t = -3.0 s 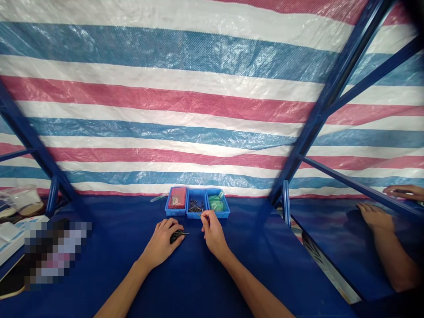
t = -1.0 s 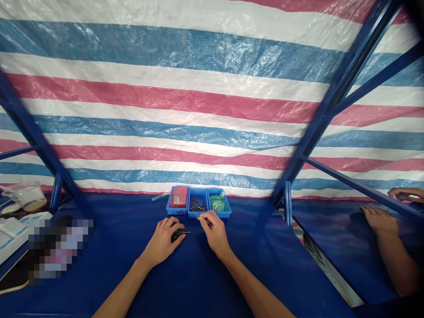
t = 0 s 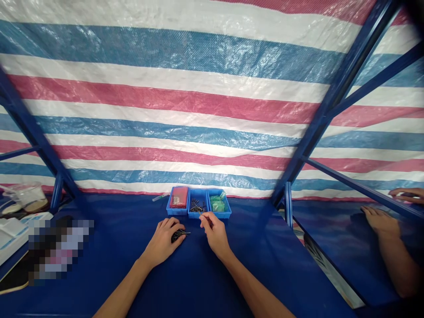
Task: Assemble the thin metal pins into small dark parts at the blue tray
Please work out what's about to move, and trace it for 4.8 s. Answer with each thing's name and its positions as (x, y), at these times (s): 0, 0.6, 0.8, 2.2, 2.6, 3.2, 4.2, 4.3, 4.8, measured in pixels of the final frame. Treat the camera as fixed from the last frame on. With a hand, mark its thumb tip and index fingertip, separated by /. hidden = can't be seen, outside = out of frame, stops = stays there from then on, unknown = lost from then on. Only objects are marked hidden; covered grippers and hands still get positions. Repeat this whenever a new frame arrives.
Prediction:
thin metal pin: (200, 215) (200, 214) (202, 212) (187, 233) (188, 235) (189, 229) (197, 220) stops
right hand: (202, 216)/(200, 221) (201, 216)/(199, 221) (202, 214)/(201, 219) (191, 234)/(191, 237) (192, 232)/(192, 235) (196, 229)/(193, 232) (200, 220)/(200, 224) (199, 220)/(199, 224) (198, 219)/(194, 220)

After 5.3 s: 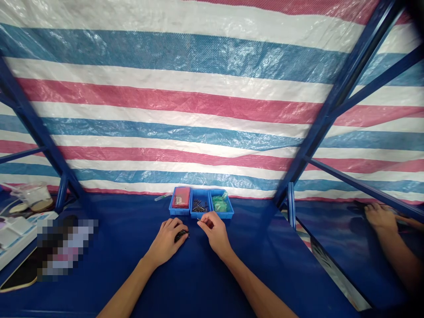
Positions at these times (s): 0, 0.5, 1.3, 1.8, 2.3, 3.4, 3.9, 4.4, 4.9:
thin metal pin: (199, 221) (200, 216) (202, 216) (205, 212) (205, 211) (205, 211) hidden hidden hidden
right hand: (200, 221)/(202, 224) (204, 217)/(199, 217) (204, 216)/(204, 220) (205, 214)/(205, 219) (206, 213)/(204, 217) (207, 212)/(205, 217) (207, 212)/(206, 208) (191, 237)/(192, 239) (194, 234)/(193, 237)

